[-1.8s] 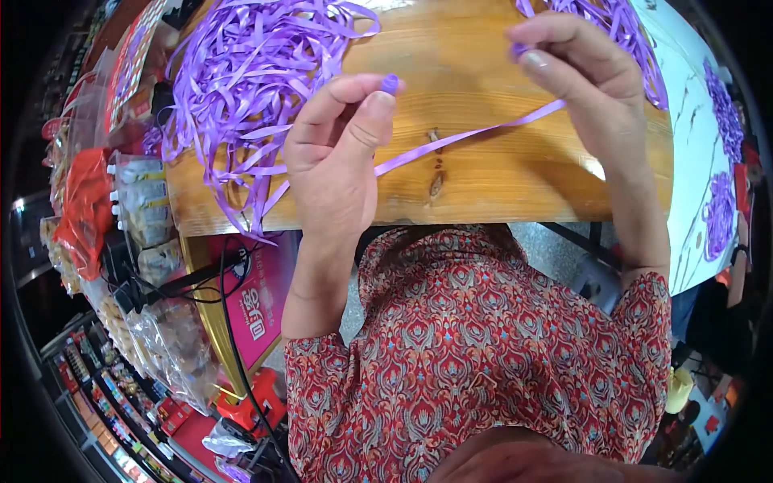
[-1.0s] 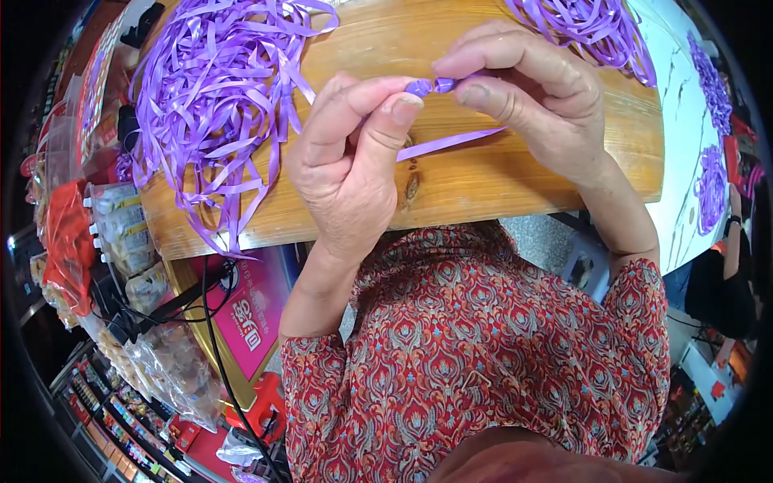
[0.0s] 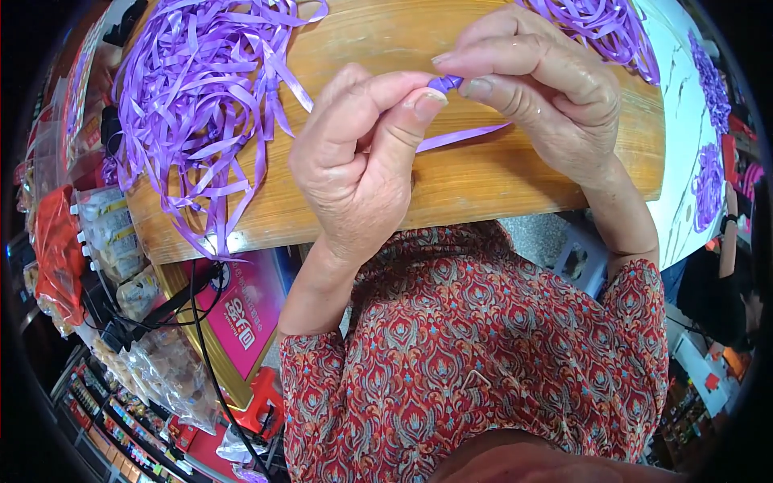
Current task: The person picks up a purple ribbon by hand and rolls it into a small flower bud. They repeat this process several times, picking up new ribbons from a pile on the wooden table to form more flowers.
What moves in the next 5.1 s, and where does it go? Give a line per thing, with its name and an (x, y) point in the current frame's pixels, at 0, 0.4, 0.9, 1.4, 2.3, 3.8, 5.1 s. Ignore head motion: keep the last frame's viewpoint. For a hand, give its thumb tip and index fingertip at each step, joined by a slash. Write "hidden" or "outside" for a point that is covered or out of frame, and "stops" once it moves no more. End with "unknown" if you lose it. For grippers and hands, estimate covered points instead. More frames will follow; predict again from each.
purple satin ribbon: (454, 138) (445, 136) (462, 132) (464, 134) (456, 146) (465, 149) (460, 68)
left hand: (437, 95)/(425, 79) (427, 92)/(417, 80) (446, 117)/(426, 94) (450, 127)/(430, 97) (452, 119)/(446, 98) (456, 130)/(444, 105) (435, 101)/(384, 42)
right hand: (485, 117)/(487, 110) (481, 107)/(486, 96) (474, 95)/(451, 63) (478, 109)/(458, 74) (480, 121)/(456, 66) (470, 118)/(469, 108) (488, 61)/(485, 73)

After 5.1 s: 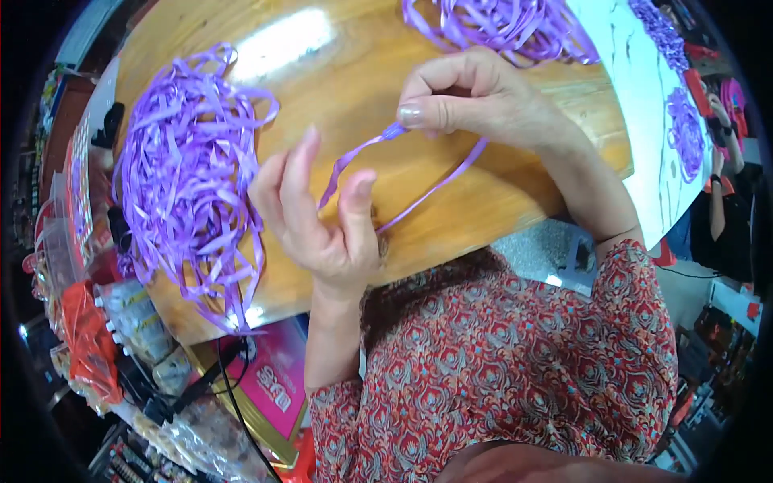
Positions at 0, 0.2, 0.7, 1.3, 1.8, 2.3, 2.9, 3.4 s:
purple satin ribbon: (389, 134) (418, 70) hidden hidden hidden hidden hidden hidden
purple satin ribbon: hidden hidden hidden hidden (228, 96) (367, 128) (366, 138) (412, 74)
left hand: (374, 172)/(318, 136) (378, 166)/(341, 135) (390, 171)/(378, 152) (388, 168)/(370, 158) (380, 178)/(358, 158) (369, 170)/(344, 148) (332, 152)/(289, 115) (402, 91)/(401, 91)
right hand: (409, 122)/(414, 129) (448, 58)/(446, 69) outside (290, 105)/(284, 85) (242, 98)/(247, 86) (370, 81)/(356, 66) (400, 105)/(387, 93) (434, 74)/(420, 65)

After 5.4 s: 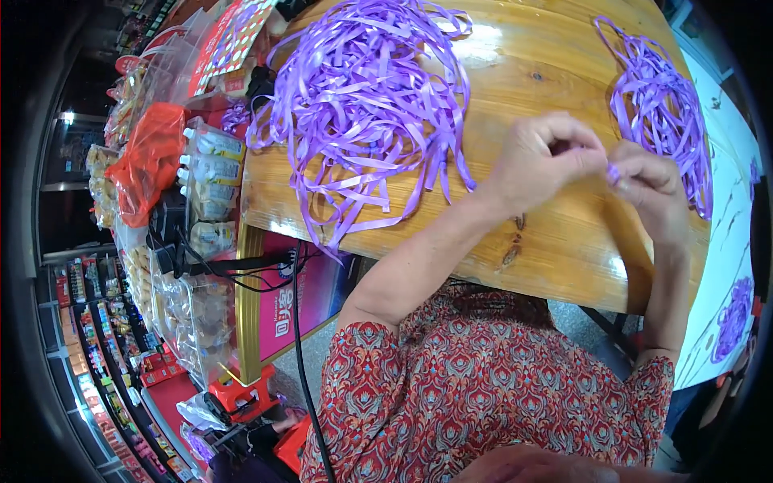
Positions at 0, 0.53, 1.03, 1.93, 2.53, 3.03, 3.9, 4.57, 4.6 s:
purple satin ribbon: (611, 174) (602, 137) (584, 131) (579, 149) (584, 163) (583, 145) (584, 145) (595, 155) (595, 156)
left hand: (597, 160)/(598, 153) (584, 141)/(582, 126) (582, 150)/(581, 137) (572, 148)/(573, 141) (580, 160)/(578, 152) (577, 142)/(575, 140) (573, 140)/(574, 136) (578, 153)/(583, 150) (578, 153)/(583, 150)
right hand: (613, 191)/(607, 178) (615, 160)/(597, 129) (601, 165)/(604, 141) (600, 172)/(602, 146) (608, 156)/(611, 151) (605, 167)/(608, 160) (614, 160)/(616, 147) (616, 172)/(619, 168) (616, 173)/(619, 169)

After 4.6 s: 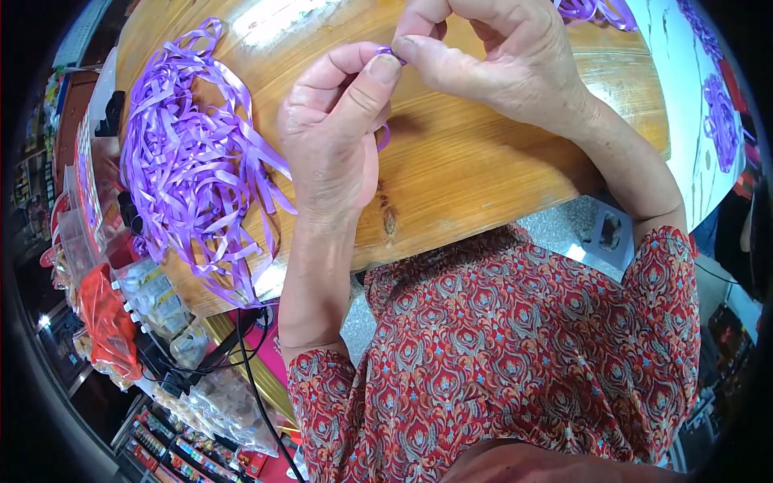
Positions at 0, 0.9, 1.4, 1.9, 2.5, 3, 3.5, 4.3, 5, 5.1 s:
purple satin ribbon: (389, 54) (387, 42) (380, 66) (362, 145) (350, 23) (323, 24) (362, 85) (357, 32) (408, 110) (420, 105)
left hand: (373, 66)/(384, 54) (376, 61)/(372, 46) (376, 63)/(376, 57) (327, 53)/(342, 36) (308, 48)/(328, 34) (58, 237)/(59, 221) (168, 155)/(131, 161) (338, 28)/(318, 7) (368, 35)/(373, 35) (375, 32)/(380, 30)
right hand: (426, 55)/(428, 47) (441, 13)/outside (430, 46)/(422, 40) (403, 39)/(380, 13) (382, 158)/(334, 121) (484, 8)/outside outside (440, 17)/(424, 0) outside (436, 8)/outside

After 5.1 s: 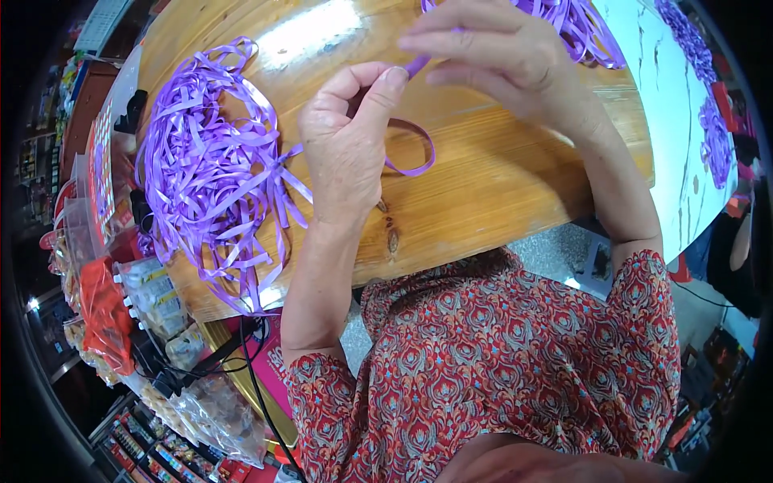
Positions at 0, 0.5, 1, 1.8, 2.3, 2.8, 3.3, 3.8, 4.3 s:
purple satin ribbon: (426, 138) (410, 141) (403, 152) (418, 134) (415, 142) (406, 156) (410, 146) (422, 143) (417, 163)
left hand: (392, 73)/(396, 71) (389, 86)/(389, 82) (391, 79)/(388, 70) (403, 73)/(398, 65) (393, 79)/(395, 73) (408, 93)/(409, 91) (394, 76)/(393, 73) (395, 71)/(396, 69) (390, 85)/(393, 72)
right hand: (444, 56)/(420, 40) (446, 68)/(437, 58) (430, 83)/(399, 70) (423, 73)/(399, 55) (424, 92)/(406, 71) (444, 81)/(430, 74) (429, 79)/(425, 64) (431, 69)/(422, 68) (432, 61)/(423, 64)

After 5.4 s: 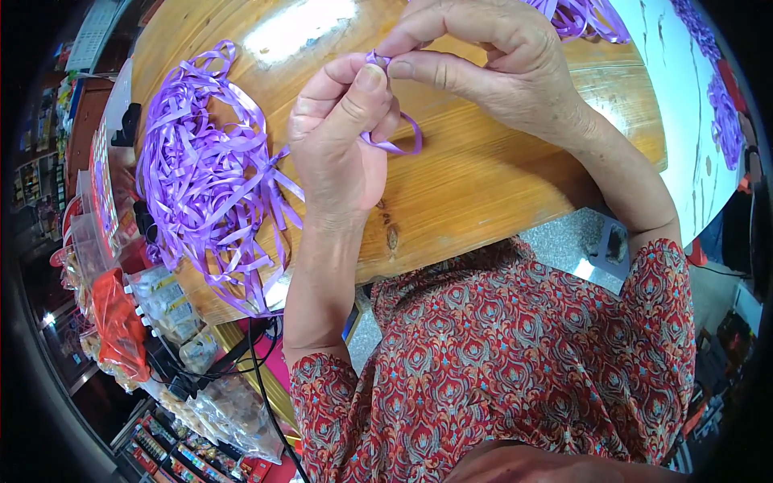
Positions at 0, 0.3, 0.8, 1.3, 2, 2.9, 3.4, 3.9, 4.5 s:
purple satin ribbon: (403, 149) (416, 144) (406, 150) (409, 150) (410, 145) (403, 133) (416, 51) (354, 103) (362, 166)
left hand: (373, 73)/(382, 59) (395, 74)/(393, 59) (380, 72)/(384, 59) (386, 72)/(390, 62) (400, 74)/(396, 56) (386, 65)/(385, 56) (381, 88)/(387, 81) (319, 156)/(316, 136) (334, 190)/(334, 183)
right hand: (427, 55)/(414, 41) (442, 68)/(435, 57) (433, 61)/(415, 44) (431, 64)/(426, 54) (456, 59)/(443, 47) (448, 36)/(448, 34) unknown

